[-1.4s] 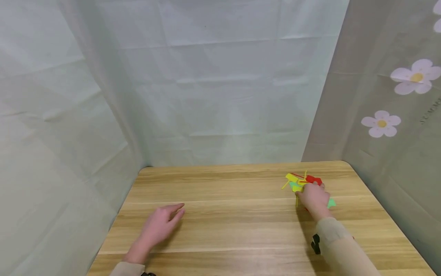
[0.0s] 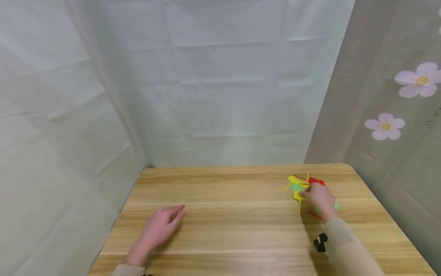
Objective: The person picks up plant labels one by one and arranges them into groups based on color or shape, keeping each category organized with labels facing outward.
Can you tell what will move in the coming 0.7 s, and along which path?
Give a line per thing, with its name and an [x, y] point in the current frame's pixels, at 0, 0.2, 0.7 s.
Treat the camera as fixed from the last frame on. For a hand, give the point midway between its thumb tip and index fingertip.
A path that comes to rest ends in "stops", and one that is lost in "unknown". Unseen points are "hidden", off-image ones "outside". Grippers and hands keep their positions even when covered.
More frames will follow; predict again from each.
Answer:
yellow T-shaped plant label: [298, 197] [296, 196] [260, 189]
right hand: [296, 196] [293, 194] [257, 186]

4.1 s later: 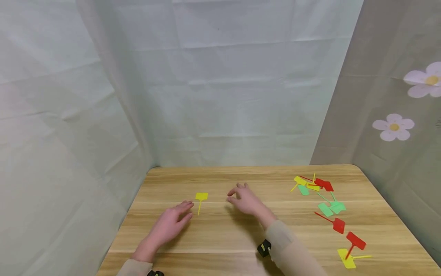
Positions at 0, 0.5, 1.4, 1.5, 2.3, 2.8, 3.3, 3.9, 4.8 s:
left hand: [185, 210] [187, 208] [195, 204] stops
right hand: [220, 198] [243, 208] [255, 214] [255, 214] [259, 213] [275, 198] [292, 186] stops

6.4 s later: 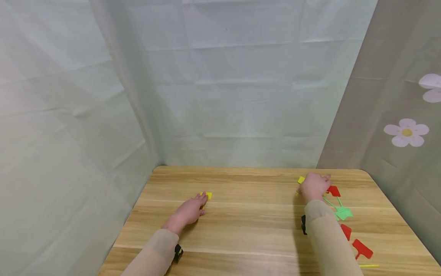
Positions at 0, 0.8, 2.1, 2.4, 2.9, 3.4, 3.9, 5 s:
yellow T-shaped plant label: [301, 180] [301, 183] [266, 183] [248, 187] [222, 194] [218, 197] stops
right hand: [299, 187] [300, 187] [262, 185] [244, 189] [218, 196] [214, 199] stops

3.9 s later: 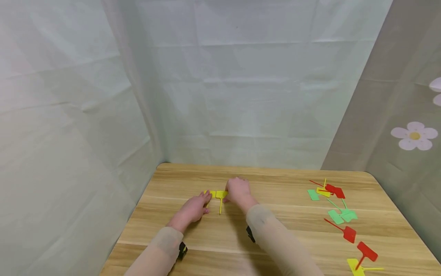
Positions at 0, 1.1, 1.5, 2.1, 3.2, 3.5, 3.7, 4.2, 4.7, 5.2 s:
left hand: [203, 203] [203, 204] [203, 203] [203, 203] [204, 202] [203, 202] [204, 202] [214, 200] [217, 204] [217, 205]
right hand: [217, 199] [217, 198] [217, 198] [217, 198] [217, 197] [217, 197] [217, 197] [226, 191] [243, 188] [248, 189]

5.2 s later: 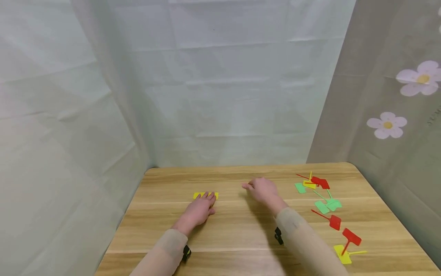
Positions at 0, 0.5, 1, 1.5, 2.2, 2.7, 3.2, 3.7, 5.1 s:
yellow T-shaped plant label: [343, 255] [343, 255] [343, 255] [343, 255] [331, 243] [329, 241] [333, 242] [331, 244] [282, 208]
right hand: [237, 187] [272, 187] [312, 208] [331, 251] [327, 245] [328, 243] [330, 243] [323, 238] [280, 204]

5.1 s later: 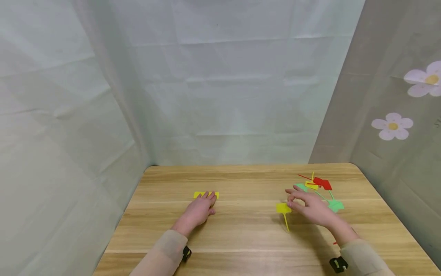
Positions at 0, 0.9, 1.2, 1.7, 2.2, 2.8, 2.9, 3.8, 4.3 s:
yellow T-shaped plant label: [284, 210] [234, 198] [229, 197] [228, 197] stops
right hand: [281, 206] [232, 194] [227, 194] [225, 191] [224, 193] [223, 194] [224, 195] [224, 194] [224, 190]

